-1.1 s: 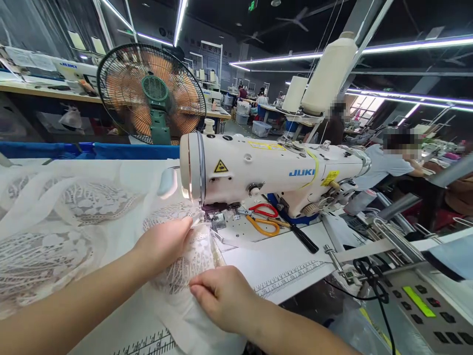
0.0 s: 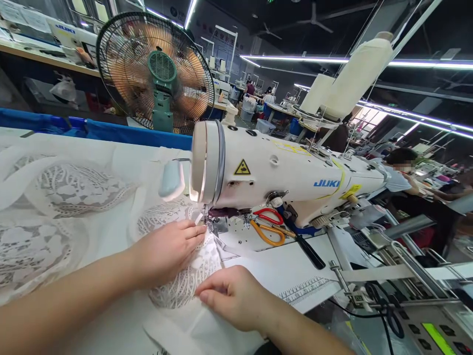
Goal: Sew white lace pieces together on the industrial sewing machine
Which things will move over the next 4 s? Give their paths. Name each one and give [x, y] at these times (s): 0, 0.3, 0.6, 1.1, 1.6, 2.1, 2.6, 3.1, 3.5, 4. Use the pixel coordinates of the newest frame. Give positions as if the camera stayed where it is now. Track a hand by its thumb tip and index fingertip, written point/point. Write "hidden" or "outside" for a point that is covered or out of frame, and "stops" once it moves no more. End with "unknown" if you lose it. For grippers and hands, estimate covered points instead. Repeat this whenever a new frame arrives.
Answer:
white lace bra piece: [186, 276] [188, 275] [188, 270] [191, 266] [191, 262] [190, 253] [194, 247] [198, 249] [190, 234] [189, 231]
left hand: [192, 244]/[205, 239] [194, 242]/[204, 236] [192, 236]/[201, 231] [180, 275]/[190, 251] [172, 247]/[182, 223] [179, 220]/[181, 219] unknown
right hand: [196, 302]/[188, 298] [198, 293]/[192, 290] [195, 290]/[190, 281] [229, 288]/[210, 271] [225, 273]/[208, 255] [218, 281]/[206, 238] [229, 292]/[211, 249] [243, 295]/[221, 271] [246, 306]/[224, 295] [243, 293]/[222, 285]

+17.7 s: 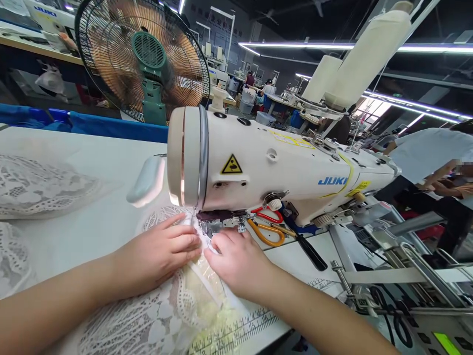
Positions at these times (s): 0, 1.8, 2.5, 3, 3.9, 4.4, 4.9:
white lace bra piece: [159, 301] [170, 287] [179, 280] [181, 271] [181, 261] [185, 253] [189, 245]
right hand: [212, 257]/[214, 262] [196, 297]/[193, 284] [201, 279]/[199, 260] [209, 266]/[205, 263] [214, 284]/[199, 239] [220, 292]/[204, 246] [235, 301]/[211, 257]

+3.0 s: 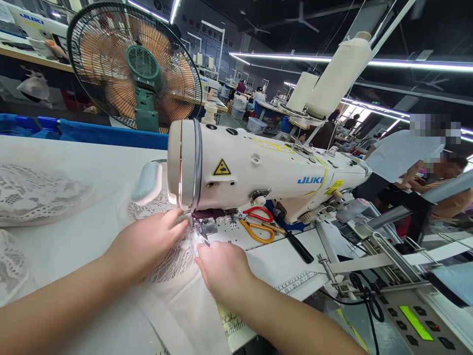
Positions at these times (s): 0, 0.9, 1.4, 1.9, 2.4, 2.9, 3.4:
white lace bra piece: [177, 271] [177, 262] [181, 253] [185, 246] [177, 240] [179, 242] [180, 231]
left hand: [169, 229]/[174, 235] [165, 243]/[170, 213] unknown
right hand: [204, 265]/[200, 263] [209, 282]/[194, 241] [215, 288]/[199, 246] [229, 295]/[206, 256] [237, 306]/[212, 300] [231, 306]/[215, 303] [224, 279]/[213, 279]

